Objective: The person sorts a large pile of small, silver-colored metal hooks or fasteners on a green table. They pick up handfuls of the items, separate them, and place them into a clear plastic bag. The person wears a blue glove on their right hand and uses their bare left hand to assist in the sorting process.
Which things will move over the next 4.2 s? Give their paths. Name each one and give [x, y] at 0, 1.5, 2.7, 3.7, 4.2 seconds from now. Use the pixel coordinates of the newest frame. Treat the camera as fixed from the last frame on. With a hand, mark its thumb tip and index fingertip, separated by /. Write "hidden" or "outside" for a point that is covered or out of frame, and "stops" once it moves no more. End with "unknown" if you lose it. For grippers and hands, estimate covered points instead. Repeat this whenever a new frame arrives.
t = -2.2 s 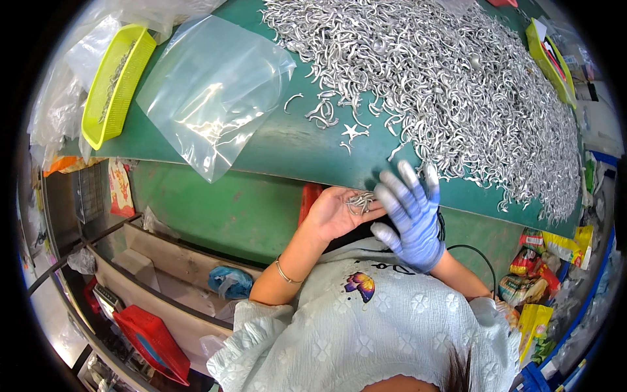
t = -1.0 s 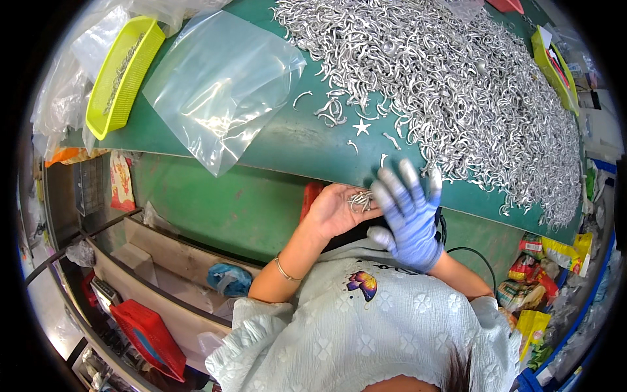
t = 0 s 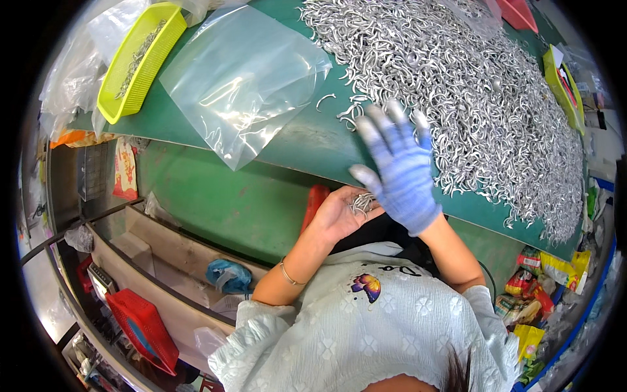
handful of silver metal hooks: [362, 203] [357, 197] [348, 195] [352, 199] [353, 203]
left hand: [357, 187]/[375, 186] [342, 176]/[368, 179] [337, 172]/[355, 172] [348, 182]/[365, 178] [352, 186]/[360, 184]
right hand: [361, 167]/[370, 126] [355, 229]/[358, 185] [349, 201]/[357, 163] [373, 207]/[380, 167] [321, 150]/[324, 111]

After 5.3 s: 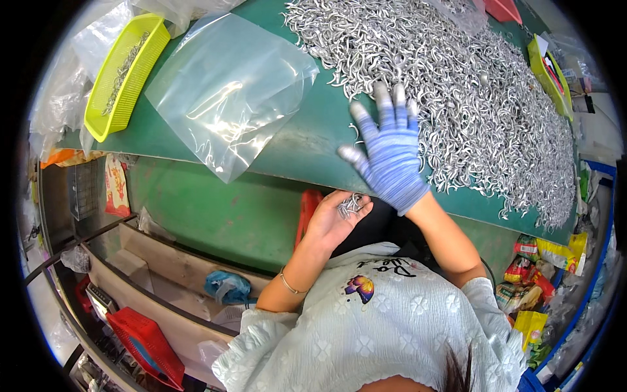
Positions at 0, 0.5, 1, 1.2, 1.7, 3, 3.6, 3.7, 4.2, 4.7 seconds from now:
handful of silver metal hooks: [350, 205] [346, 205] [346, 205] [340, 204] [337, 204] [336, 202] [349, 217] [351, 215] [356, 212] [352, 208]
left hand: [345, 192]/[351, 186] [335, 183]/[349, 182] [340, 189]/[348, 180] [330, 187]/[342, 185] [328, 186]/[343, 184] [328, 184]/[342, 180] [347, 196]/[360, 191] [347, 196]/[361, 194] [352, 196]/[367, 196] [348, 194]/[361, 185]
right hand: [345, 146]/[359, 103] [355, 183]/[367, 137] [362, 185]/[368, 151] [351, 186]/[359, 151] [377, 168]/[379, 141] [342, 173]/[344, 140] [343, 184]/[352, 140] [357, 181]/[364, 139] [382, 167]/[401, 135] [387, 178]/[397, 142]

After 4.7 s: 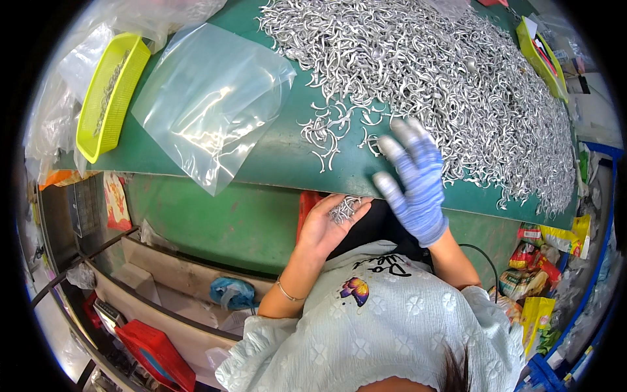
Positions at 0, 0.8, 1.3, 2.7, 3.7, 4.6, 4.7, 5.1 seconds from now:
left hand: [339, 195]/[352, 185] [344, 195]/[356, 186] [343, 195]/[357, 189] [341, 196]/[354, 193] [343, 192]/[358, 183] [342, 194]/[357, 192] [338, 194]/[355, 190] [329, 184]/[349, 182]
right hand: [375, 177]/[383, 139] [395, 169]/[399, 154] [396, 164]/[400, 152] [391, 164]/[398, 147] [452, 8]/outside [357, 177]/[359, 138] [355, 174]/[355, 138] [353, 199]/[356, 159]

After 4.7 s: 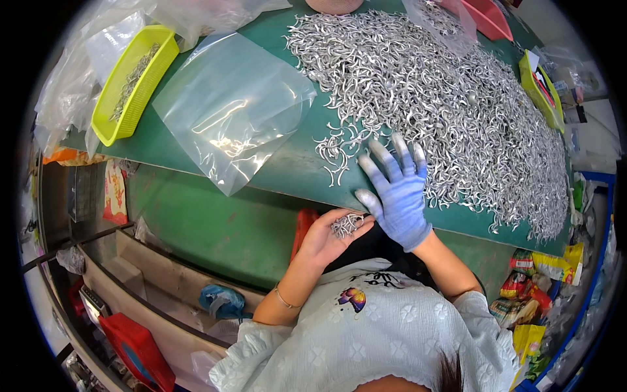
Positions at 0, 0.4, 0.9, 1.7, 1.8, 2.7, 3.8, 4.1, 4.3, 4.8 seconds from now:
right hand: [360, 192]/[363, 159] [356, 215]/[362, 178] [345, 209]/[346, 175] [370, 204]/[369, 184] [372, 194]/[374, 171] [380, 168]/[385, 149] [360, 158]/[374, 114] [339, 198]/[342, 153] [373, 195]/[374, 167] [374, 202]/[370, 182]

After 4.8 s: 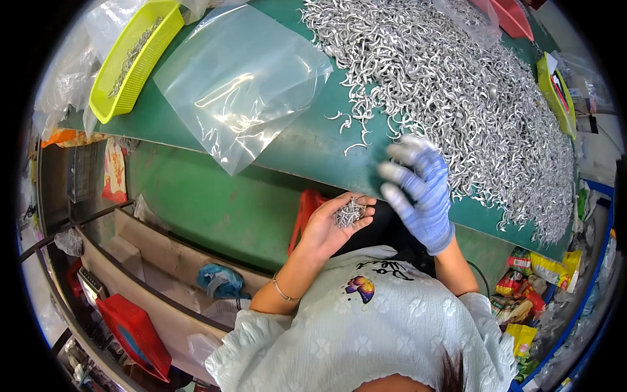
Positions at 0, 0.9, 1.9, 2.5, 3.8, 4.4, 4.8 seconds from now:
handful of silver metal hooks: [349, 213] [350, 227] [349, 217] [346, 214] [339, 206] [349, 214] [351, 214]
left hand: [344, 196]/[361, 195] [353, 204]/[370, 195] [351, 194]/[367, 196] [347, 192]/[362, 196] [329, 183]/[344, 179] [349, 193]/[355, 190] [352, 195]/[359, 194]
right hand: [387, 190]/[385, 168] [364, 215]/[362, 201] [373, 138]/[381, 99] [406, 158]/[410, 136] [352, 221]/[350, 198] [344, 184]/[350, 143] [380, 183]/[387, 157]

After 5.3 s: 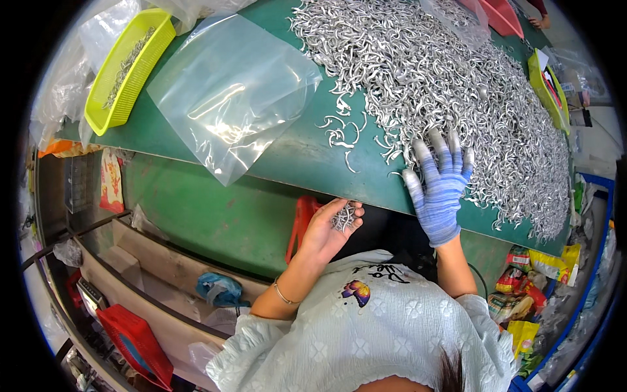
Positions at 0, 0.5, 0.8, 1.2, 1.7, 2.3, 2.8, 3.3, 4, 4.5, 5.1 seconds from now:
left hand: [341, 199]/[350, 199] [337, 196]/[351, 197] [341, 193]/[356, 193] [344, 196]/[359, 198] [345, 196]/[361, 199] [344, 196]/[359, 198] [342, 197]/[357, 198] [333, 190]/[357, 190] [340, 198]/[349, 215] [347, 202]/[357, 203] [348, 199]/[360, 205]
right hand: [409, 170]/[418, 142] [366, 209]/[369, 176] [371, 206]/[374, 175] [375, 179]/[372, 161] [375, 182]/[380, 167] [370, 173]/[374, 158] [393, 161]/[396, 142] [358, 231]/[354, 209] [394, 191]/[414, 154] [306, 158]/[331, 111] [358, 202]/[374, 165]

